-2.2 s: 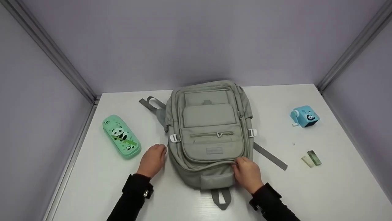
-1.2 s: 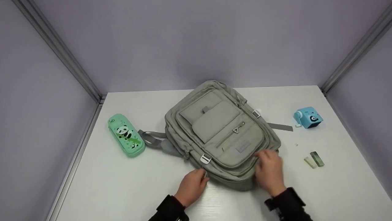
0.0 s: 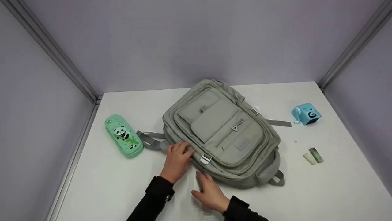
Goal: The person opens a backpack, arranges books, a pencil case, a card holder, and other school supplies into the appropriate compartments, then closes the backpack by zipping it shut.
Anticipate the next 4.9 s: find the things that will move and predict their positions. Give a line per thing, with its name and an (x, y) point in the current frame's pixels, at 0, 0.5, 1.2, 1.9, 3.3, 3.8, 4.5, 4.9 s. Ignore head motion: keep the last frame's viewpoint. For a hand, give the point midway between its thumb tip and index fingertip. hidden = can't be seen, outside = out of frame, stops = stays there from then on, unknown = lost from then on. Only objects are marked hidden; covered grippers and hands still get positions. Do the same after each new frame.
gray-green backpack: (219, 132) (220, 132) (217, 132) (218, 132) (217, 132) (217, 132) (215, 134) (211, 138)
left hand: (193, 153) (193, 151) (189, 149) (188, 148) (203, 157) (242, 178) (230, 180) (203, 184)
right hand: (195, 180) (204, 179) (193, 180) (200, 176) (256, 172) (256, 171) (262, 166) (274, 156)

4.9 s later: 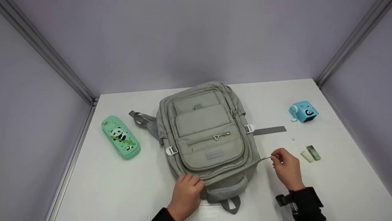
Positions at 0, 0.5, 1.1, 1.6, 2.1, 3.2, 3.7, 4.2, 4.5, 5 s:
gray-green backpack: (207, 138) (202, 140) (199, 141) (199, 141) (199, 141) (206, 138) stops
left hand: (199, 184) (171, 181) (162, 184) (164, 185) (170, 181) (192, 174) (187, 169) (189, 181) stops
right hand: (270, 155) (263, 146) (257, 134) (256, 132) (253, 140) (241, 120) (239, 114) (241, 120) (243, 126) (247, 146)

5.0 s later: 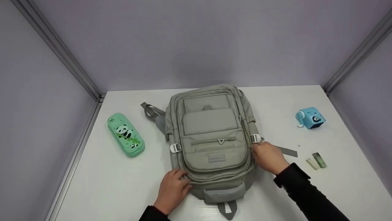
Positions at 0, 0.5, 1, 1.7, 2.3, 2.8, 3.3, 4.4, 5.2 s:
gray-green backpack: (213, 140) (213, 141) (214, 142) (214, 142) (209, 147) (207, 148) (208, 148) (217, 143) (220, 143)
left hand: (192, 182) (200, 185) (206, 185) (228, 180) (227, 178) (227, 182) (221, 181) (184, 176) (202, 172)
right hand: (253, 150) (250, 163) (244, 169) (253, 155) (242, 164) (239, 168) (239, 166) unknown

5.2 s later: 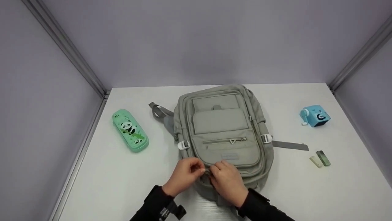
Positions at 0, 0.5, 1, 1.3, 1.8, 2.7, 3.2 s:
left hand: (204, 168) (186, 144) (179, 121) (178, 129) (151, 136) (132, 138) unknown
right hand: (211, 172) (213, 176) (215, 180) (227, 178) (254, 166) (256, 160) unknown

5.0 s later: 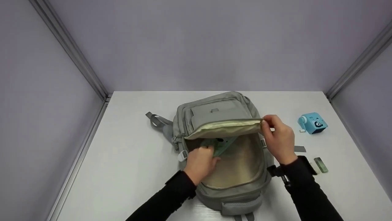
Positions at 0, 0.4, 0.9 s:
green panda pencil case: (219, 144) (216, 154) hidden
left hand: (216, 155) (212, 142) unknown
right hand: (263, 120) (259, 135) unknown

